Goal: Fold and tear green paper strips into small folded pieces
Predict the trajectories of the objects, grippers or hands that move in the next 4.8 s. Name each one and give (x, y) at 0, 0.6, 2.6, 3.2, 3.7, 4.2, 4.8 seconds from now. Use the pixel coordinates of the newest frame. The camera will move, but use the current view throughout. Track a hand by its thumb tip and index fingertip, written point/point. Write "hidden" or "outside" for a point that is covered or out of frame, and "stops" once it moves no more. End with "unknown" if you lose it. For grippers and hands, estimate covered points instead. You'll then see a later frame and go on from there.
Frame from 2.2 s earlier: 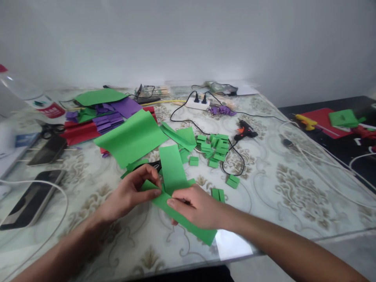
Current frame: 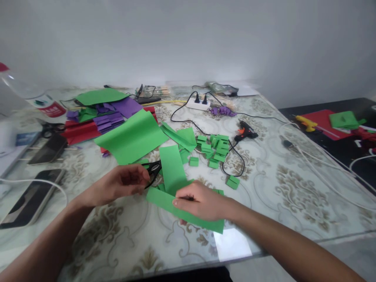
long narrow green paper strip: (183, 210) (181, 208) hidden (162, 184) (160, 179) stops
left hand: (147, 188)/(147, 183) (157, 180)/(157, 185) unknown
right hand: (174, 204)/(193, 209) (171, 202)/(190, 210) (185, 196)/(184, 206) (169, 203)/(174, 189) (174, 195)/(173, 184) (175, 193)/(173, 181) (170, 194)/(173, 184)

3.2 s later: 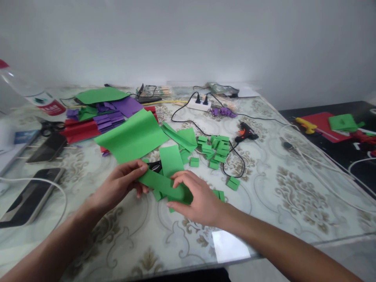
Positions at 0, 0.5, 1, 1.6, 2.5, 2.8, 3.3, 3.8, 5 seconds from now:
long narrow green paper strip: (162, 184) (160, 179) (161, 177) (158, 177) (162, 177) (162, 178) (162, 178) (159, 171) (160, 168)
left hand: (149, 167)/(147, 175) (146, 165)/(145, 170) (145, 163)/(144, 167) (154, 187)/(159, 165) (151, 180)/(148, 169) (153, 187)/(152, 173) (152, 181)/(150, 178) (143, 167)/(138, 167) (141, 165)/(134, 171)
right hand: (170, 204)/(175, 189) (174, 195)/(174, 185) (175, 193)/(174, 181) (170, 194)/(173, 185) (176, 187)/(177, 184) (177, 186)/(177, 183) (176, 187)/(177, 184) (181, 171)/(182, 173) (186, 163)/(188, 165)

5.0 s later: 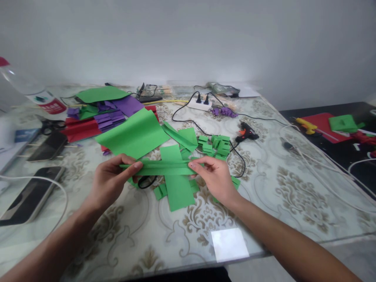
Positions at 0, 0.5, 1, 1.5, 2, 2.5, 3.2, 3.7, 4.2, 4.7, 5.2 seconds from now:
long narrow green paper strip: (161, 168) (164, 171) (164, 195) (164, 201) (164, 205) (164, 206) (164, 207) (182, 225) (182, 235) stops
left hand: (142, 164)/(135, 170) (145, 175)/(150, 165) (173, 197)/(173, 181) (171, 192)/(171, 183) (172, 191)/(175, 178) (170, 191)/(176, 178) (170, 192)/(175, 179) (166, 198)/(176, 189) (172, 190)/(174, 190) stops
right hand: (187, 162)/(188, 164) (190, 160)/(192, 158) (175, 177)/(181, 169) (175, 178)/(179, 172) (176, 178)/(181, 174) (176, 179)/(181, 175) (179, 176)/(184, 172) (178, 183)/(183, 172) (171, 197)/(175, 182) stops

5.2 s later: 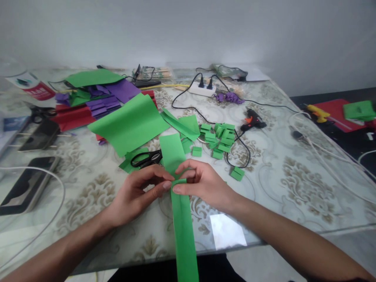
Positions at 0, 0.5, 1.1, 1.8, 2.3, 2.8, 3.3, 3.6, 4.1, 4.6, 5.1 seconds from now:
long narrow green paper strip: (184, 227) (185, 227) (185, 227) (186, 228) (185, 227) (183, 230) (182, 228) (185, 229) (188, 223) (194, 220) (197, 215)
left hand: (170, 183)/(173, 183) (171, 183)/(171, 182) (171, 183)/(171, 181) (173, 184)/(174, 181) (170, 180)/(172, 180) (172, 182)/(166, 192) (171, 180)/(164, 190) (171, 178)/(167, 188) (166, 174)/(162, 184) stops
right hand: (171, 192)/(175, 175) (170, 192)/(176, 174) (171, 193)/(176, 174) (170, 192)/(177, 174) (170, 191)/(176, 175) (167, 191)/(173, 179) (166, 180)/(173, 186) (166, 181)/(169, 191) (168, 177)/(163, 189) (167, 178)/(166, 192) (167, 178)/(167, 191)

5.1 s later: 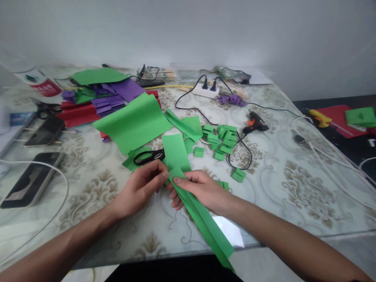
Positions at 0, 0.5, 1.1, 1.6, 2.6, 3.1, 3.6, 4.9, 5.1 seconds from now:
long narrow green paper strip: (199, 215) (199, 213) (187, 195) (172, 178) (169, 171) (170, 170) (170, 171) (173, 175) (177, 178)
left hand: (169, 172)/(165, 183) (174, 175)/(169, 186) (162, 162)/(157, 175) (148, 151)/(146, 161) (174, 174)/(170, 187) (175, 175)/(171, 185) (171, 174)/(165, 188) (173, 178)/(167, 190) (176, 181)/(171, 192)
right hand: (170, 176)/(169, 189) (170, 179)/(170, 197) (169, 182)/(171, 195) (171, 181)/(176, 190) (170, 180)/(174, 188) (169, 183)/(174, 189) (170, 184)/(176, 192) (171, 185)/(178, 191) (173, 179)/(178, 189)

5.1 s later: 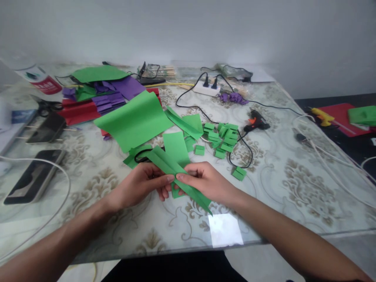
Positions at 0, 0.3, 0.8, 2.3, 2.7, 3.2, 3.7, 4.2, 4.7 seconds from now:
long narrow green paper strip: (177, 175) (179, 178) (182, 179) (186, 200) (188, 206) (188, 211) (188, 219) (186, 196) (180, 177)
left hand: (177, 179)/(172, 189) (177, 179)/(172, 190) (177, 178)/(172, 189) (179, 182)/(172, 193) (181, 187)/(172, 198) (183, 189)/(175, 200) (185, 195)/(174, 204) (178, 177)/(171, 189) (172, 166)/(167, 178)
right hand: (174, 176)/(179, 187) (172, 177)/(180, 188) (173, 177)/(185, 188) (174, 177)/(195, 180) (172, 175)/(189, 182) (173, 173)/(186, 180) (175, 167)/(185, 176) (173, 177)/(195, 183) (174, 171)/(169, 185)

